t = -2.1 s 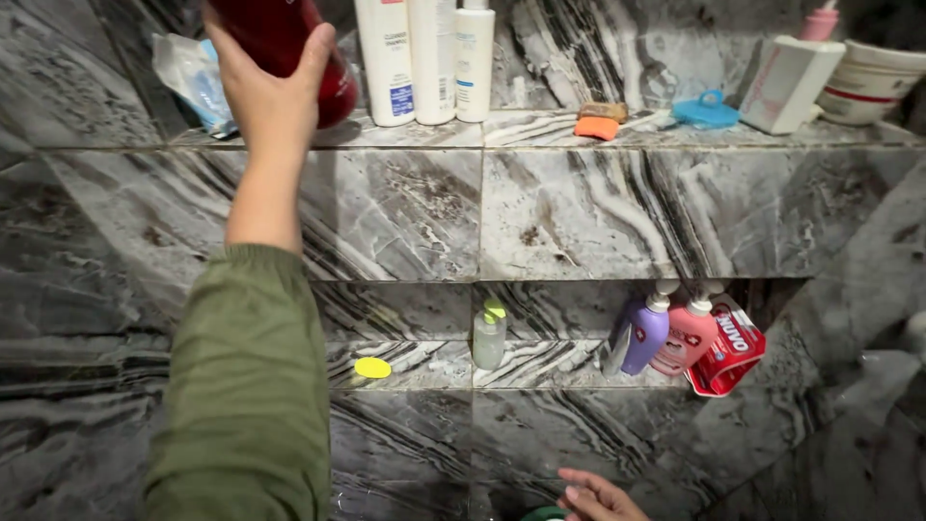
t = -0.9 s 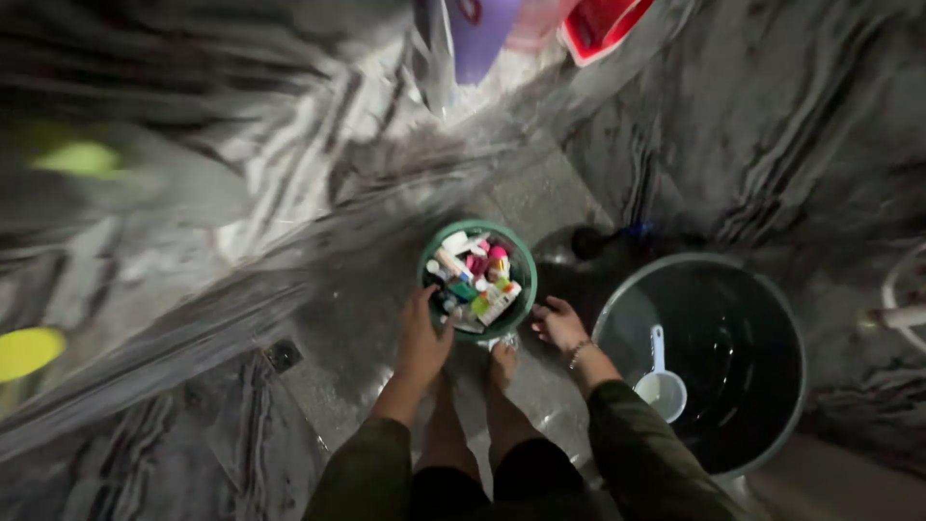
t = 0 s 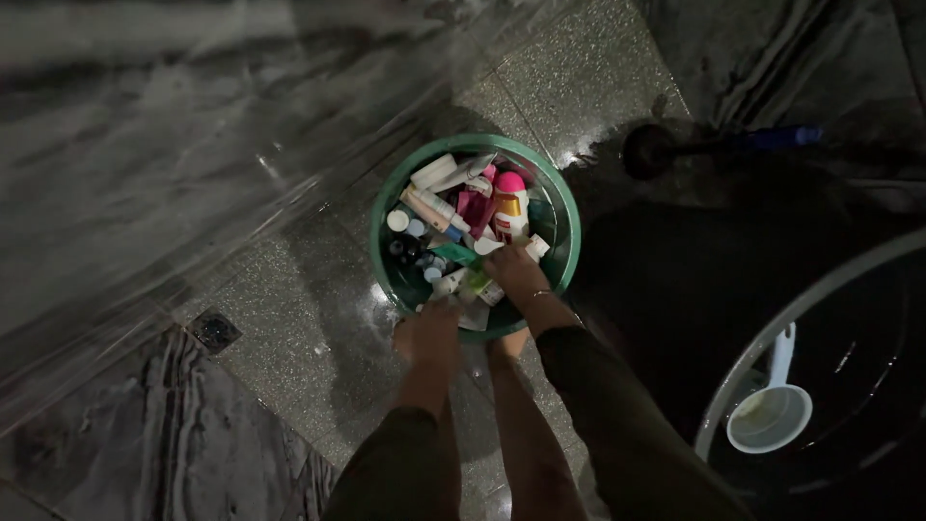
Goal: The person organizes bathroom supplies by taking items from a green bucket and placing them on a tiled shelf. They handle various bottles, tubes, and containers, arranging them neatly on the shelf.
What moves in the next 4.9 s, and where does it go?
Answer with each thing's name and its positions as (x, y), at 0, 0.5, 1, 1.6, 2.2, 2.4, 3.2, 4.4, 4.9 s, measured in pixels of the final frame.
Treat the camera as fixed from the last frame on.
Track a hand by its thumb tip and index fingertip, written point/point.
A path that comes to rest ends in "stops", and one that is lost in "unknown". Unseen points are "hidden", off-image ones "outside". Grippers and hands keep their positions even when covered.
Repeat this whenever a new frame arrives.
green and orange scrub tube: (499, 272) (497, 271) (593, 380) hidden hidden hidden hidden hidden hidden
white spray can: hidden (491, 277) (543, 322) hidden hidden hidden hidden hidden hidden
white and gold spout pouch: (466, 308) (459, 300) (429, 337) hidden hidden hidden hidden hidden hidden
left hand: (445, 332)/(453, 308) (444, 342)/(455, 311) (411, 330)/(408, 318) unknown
right hand: (498, 272)/(492, 262) (505, 272)/(503, 257) (536, 312)/(526, 304) unknown

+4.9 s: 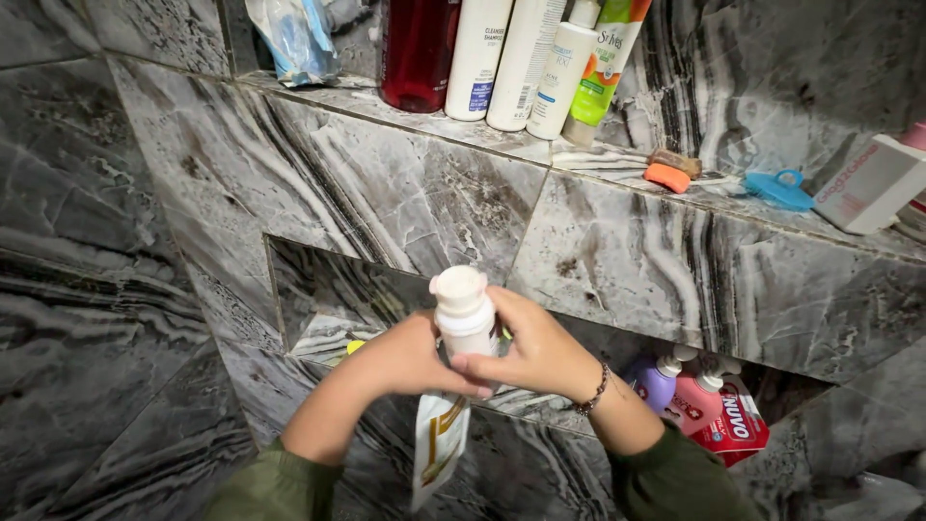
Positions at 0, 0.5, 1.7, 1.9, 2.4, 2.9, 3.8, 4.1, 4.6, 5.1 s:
white spray can: (466, 321) (665, 69) (682, 62) hidden hidden hidden hidden hidden hidden hidden
white and gold spout pouch: (438, 446) (395, 302) outside hidden hidden hidden hidden hidden hidden hidden
white bottle with pink cap: outside outside outside outside outside outside outside outside outside (498, 382)
red and white bottle with gold cap: outside outside outside outside outside outside outside outside outside (431, 378)
left hand: (478, 399)/(482, 345) (390, 274)/(371, 216) outside (428, 203)/(387, 163) (423, 393)/(405, 370) outside outside outside outside (425, 401)/(415, 357)
right hand: (458, 363)/(452, 302) (634, 71)/(694, 51) (514, 300)/(551, 261) (522, 387)/(552, 368) outside outside outside outside outside (491, 391)/(510, 377)

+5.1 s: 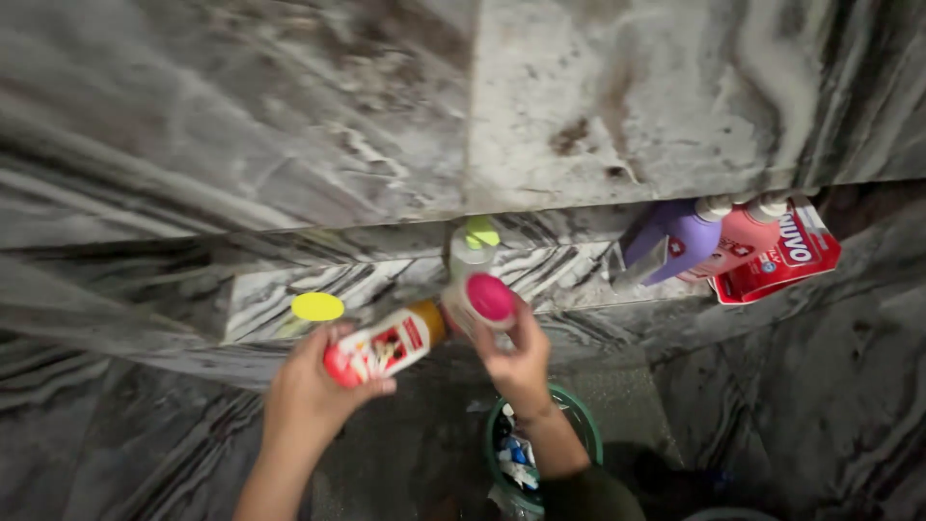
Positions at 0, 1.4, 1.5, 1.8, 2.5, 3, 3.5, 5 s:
white bottle with pink cap: (482, 302) (407, 277) stops
red and white bottle with gold cap: (385, 344) (254, 250) stops
tall white bottle: hidden hidden hidden hidden (528, 464) (523, 464) (559, 453) (663, 139)
small green tube: hidden hidden hidden hidden (524, 475) (503, 479) (509, 477) (591, 296)
left hand: (388, 386)/(347, 330) (386, 321)/(344, 301) (408, 364)/(373, 348) (494, 485)/(499, 454) (509, 492)/(505, 479) (502, 493)/(497, 486) (506, 508)/(499, 489) (606, 302)/(581, 257)
right hand: (476, 324)/(496, 291) (463, 378)/(485, 345) (518, 407)/(539, 385) (600, 493)/(586, 491) (525, 481)/(536, 462) (516, 474)/(523, 460) (547, 478)/(557, 468) (684, 358)/(679, 344)

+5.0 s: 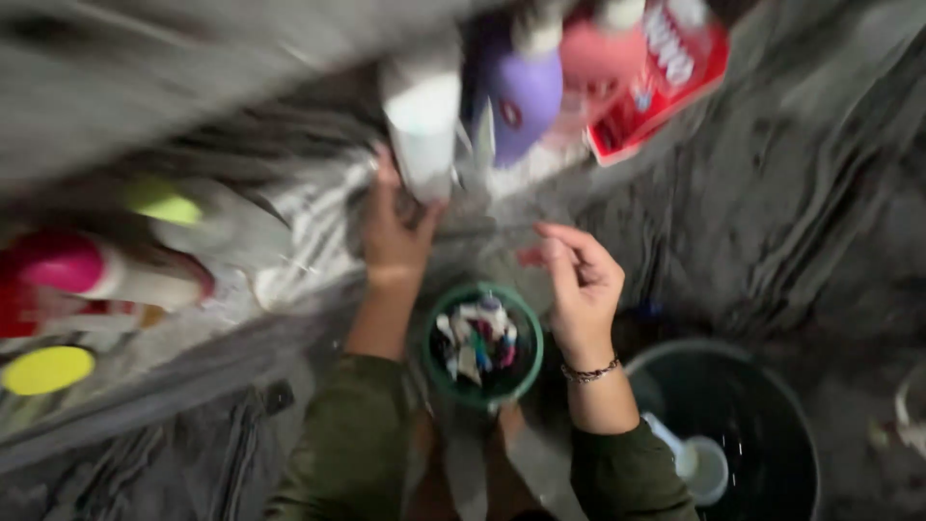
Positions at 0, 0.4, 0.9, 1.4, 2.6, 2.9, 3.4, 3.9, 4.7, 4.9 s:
red pump bottle with white pump: hidden hidden (503, 342) (500, 349) (474, 315) hidden hidden (188, 86) (185, 120) (185, 120)
white tube with blue cap: hidden hidden (478, 320) hidden (389, 365) (291, 327) (221, 342) (197, 431) (238, 418) (263, 407)
round white jar with purple label: hidden (502, 307) (502, 307) (501, 321) (351, 377) (228, 355) (120, 379) (50, 486) (98, 463) (161, 426)
left hand: (448, 202)/(387, 155) (475, 362)/(464, 343) (483, 352)/(484, 333) (482, 337)/(492, 326) (393, 377)/(383, 348) (299, 331)/(282, 295) (225, 347)/(224, 307) (201, 432)/(200, 371) (232, 428)/(200, 366) (221, 400)/(242, 360)
right hand: (549, 244)/(542, 225) (527, 384)/(535, 379) (503, 350)/(514, 335) (501, 354)/(501, 343) (508, 308)/(510, 290) unknown

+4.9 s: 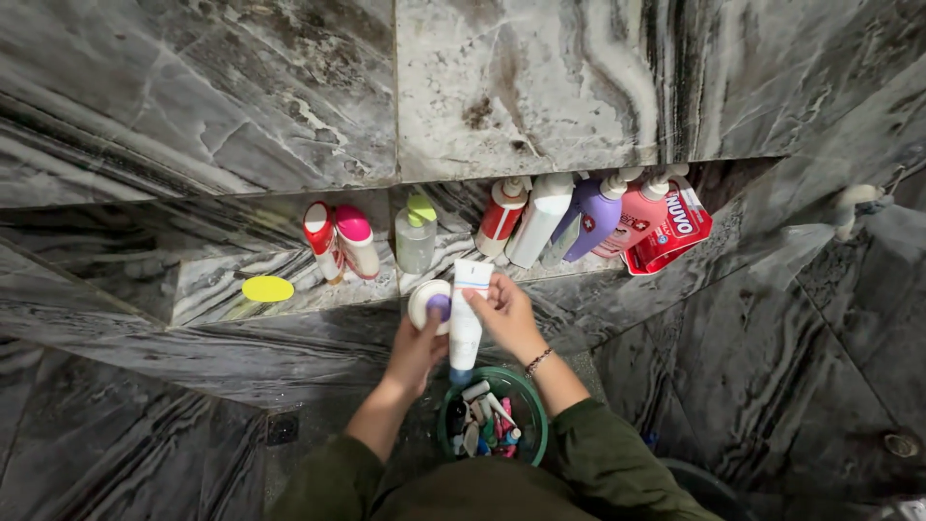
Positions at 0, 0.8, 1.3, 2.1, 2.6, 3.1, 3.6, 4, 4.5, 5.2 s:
white tube with blue cap: (467, 320) outside outside outside outside outside outside hidden hidden hidden
round white jar with purple label: (431, 307) (483, 263) (540, 239) (656, 213) outside outside outside hidden hidden hidden
left hand: (437, 313)/(437, 303) (486, 276)/(477, 255) (540, 258)/(528, 228) (640, 234)/(634, 195) outside outside outside (492, 397)/(487, 394) (461, 424)/(461, 428) (455, 420)/(465, 396)

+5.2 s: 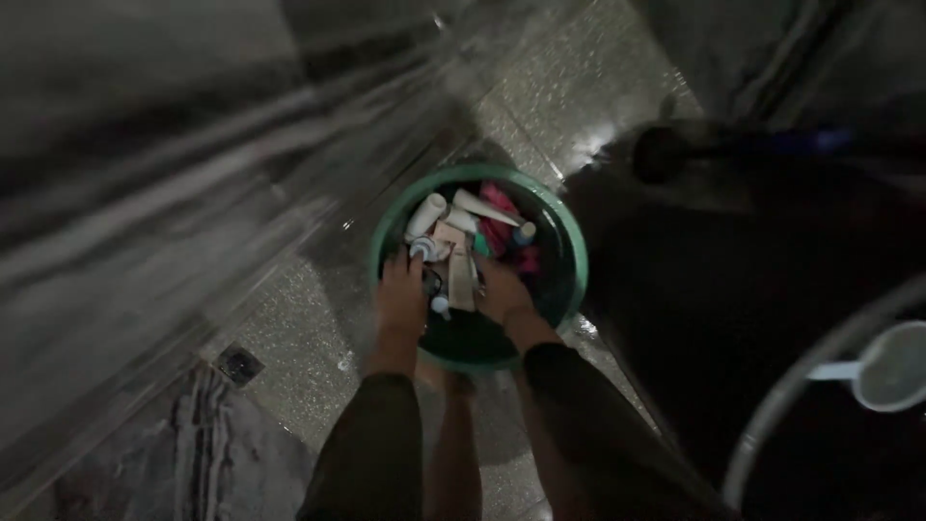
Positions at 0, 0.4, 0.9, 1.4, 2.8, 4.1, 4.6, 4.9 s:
black pump bottle: (428, 281) (420, 282) (423, 315) (418, 308) hidden hidden hidden hidden
left hand: (420, 304)/(418, 253) (425, 313)/(416, 290) (427, 336)/(415, 318) (420, 338)/(407, 322) unknown
right hand: (476, 295)/(474, 255) (429, 253)/(415, 243) (425, 256)/(414, 240) (441, 264)/(433, 242) unknown

